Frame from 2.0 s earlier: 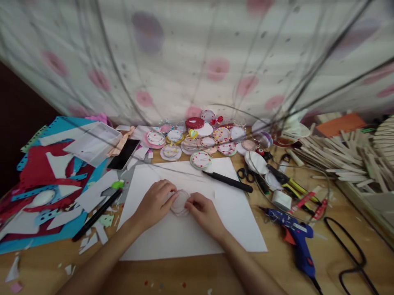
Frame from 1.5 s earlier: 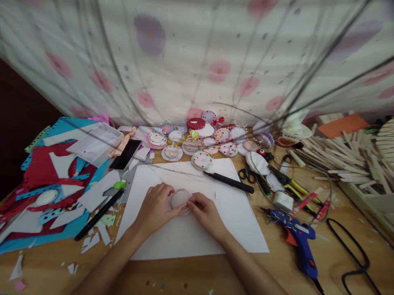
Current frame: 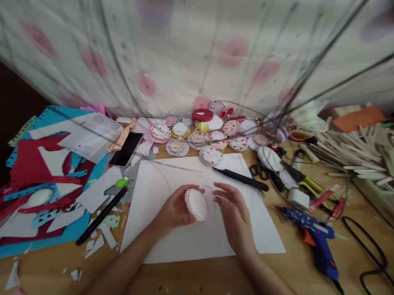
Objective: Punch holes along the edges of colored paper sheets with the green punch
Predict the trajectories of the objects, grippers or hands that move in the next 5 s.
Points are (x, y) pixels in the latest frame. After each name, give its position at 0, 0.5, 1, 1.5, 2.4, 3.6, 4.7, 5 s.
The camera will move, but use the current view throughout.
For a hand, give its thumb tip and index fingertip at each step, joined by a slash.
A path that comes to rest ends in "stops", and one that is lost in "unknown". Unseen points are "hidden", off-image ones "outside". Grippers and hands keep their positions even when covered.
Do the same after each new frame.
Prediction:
left hand: (196, 221)/(198, 189) (192, 228)/(195, 191) (190, 233)/(195, 194) (194, 242)/(196, 193) (192, 246)/(196, 195) (181, 197)/(199, 207) (182, 191)/(180, 197) (186, 195)/(187, 196)
right hand: (225, 197)/(221, 187) (211, 228)/(200, 216) (211, 228)/(199, 222) (208, 227)/(198, 225) (207, 225)/(200, 226) (215, 201)/(210, 207) (208, 209)/(209, 218) (208, 211)/(210, 220)

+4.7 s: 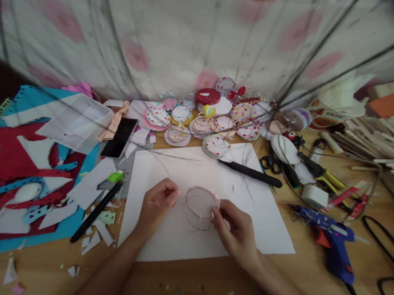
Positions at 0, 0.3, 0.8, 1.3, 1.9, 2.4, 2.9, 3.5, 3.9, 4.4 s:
round white paper ornament with wire loops: (201, 205) (200, 204) (200, 204) (197, 204) (195, 208) (195, 210) (201, 231) (193, 204) (195, 209) (195, 210)
left hand: (181, 190)/(179, 197) (186, 195)/(187, 195) (185, 196)/(186, 194) (185, 191)/(186, 196) (186, 193)/(176, 208) (185, 195)/(177, 212) (189, 230)/(211, 205) (196, 232)/(188, 189) (198, 239)/(190, 192) (198, 238)/(189, 194)
right hand: (212, 211)/(213, 221) (212, 213)/(214, 224) (210, 206)/(210, 220) (207, 208)/(208, 218) (207, 216)/(208, 226) (207, 219)/(209, 228) (208, 211)/(210, 225) (216, 231)/(207, 225) (212, 232)/(199, 223) (209, 228)/(199, 223)

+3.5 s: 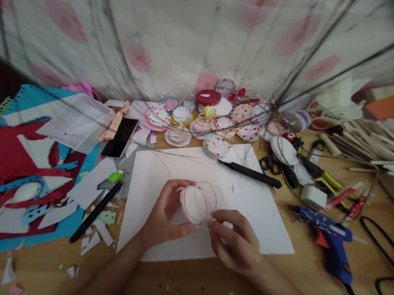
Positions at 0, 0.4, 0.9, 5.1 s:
round white paper ornament with wire loops: (194, 204) (196, 208) (196, 209) (236, 191)
shallow white box: (76, 123) (76, 123) (76, 123) (65, 119)
left hand: (197, 231)/(189, 189) (199, 238)/(191, 192) (199, 238)/(190, 194) (84, 138)/(83, 140)
right hand: (216, 231)/(208, 225) (212, 232)/(200, 223) (210, 227)/(199, 222) unknown

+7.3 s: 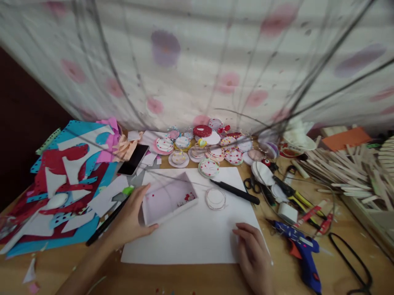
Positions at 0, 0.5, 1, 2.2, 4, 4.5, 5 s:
shallow white box: (169, 199) (178, 218) (179, 212) (179, 195) (179, 193) (184, 218) (187, 214)
blue paper sheet with punched edges: (77, 136) (77, 136) (77, 136) (77, 136) hidden hidden outside
long white paper offcut: (83, 139) (83, 139) (83, 139) (39, 129) (24, 176) stops
left hand: (154, 222)/(151, 186) (165, 246)/(168, 231) (165, 235)/(157, 207) (77, 150)/(65, 153) unknown
right hand: (242, 240)/(234, 234) (196, 218)/(189, 201) (197, 228)/(184, 217) (213, 251)/(205, 245) (204, 212)/(194, 199) (189, 246)/(186, 242) unknown

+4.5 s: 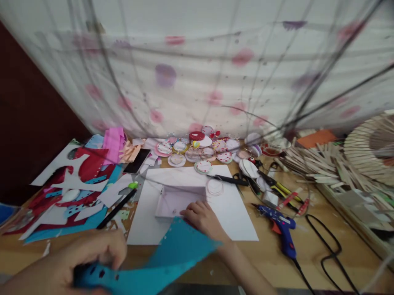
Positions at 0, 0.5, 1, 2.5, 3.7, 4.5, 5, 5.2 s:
blue paper sheet with punched edges: hidden (205, 251) (197, 237) (182, 239) (182, 230) (184, 238) (188, 250) (187, 244)
small green paper punch: (133, 186) (133, 186) (133, 186) (136, 198) (188, 199) (220, 218) (214, 245) (219, 233)

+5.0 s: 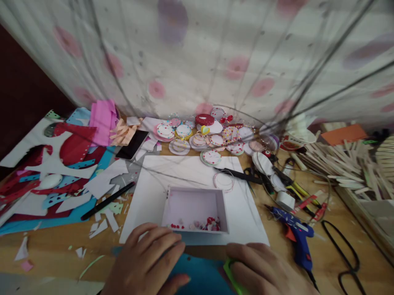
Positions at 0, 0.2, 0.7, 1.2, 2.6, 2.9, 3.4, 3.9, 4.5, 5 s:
blue paper sheet with punched edges: (197, 276) (196, 266) (186, 247) (190, 254) (190, 261) (187, 259) (184, 259) stops
small green paper punch: (234, 275) (237, 252) (212, 184) (200, 205) (199, 210) (197, 209) (202, 210) (201, 212) (199, 210) (198, 210)
left hand: (179, 271)/(191, 250) (181, 243)/(184, 244) (188, 206)/(187, 218) (190, 204)/(188, 217) (199, 220)/(195, 197) (206, 227)/(202, 198) (190, 222)/(191, 216) (192, 221)/(194, 214) (196, 233)/(194, 201) (203, 230)/(202, 195)
right hand: (242, 280)/(227, 278) (227, 248)/(224, 243) (209, 185)/(212, 194) (195, 213)/(202, 214) (197, 226)/(197, 217) (200, 219)/(189, 210) (200, 232)/(199, 216) (199, 232)/(193, 212) (197, 228)/(196, 214) (199, 222)/(191, 213)

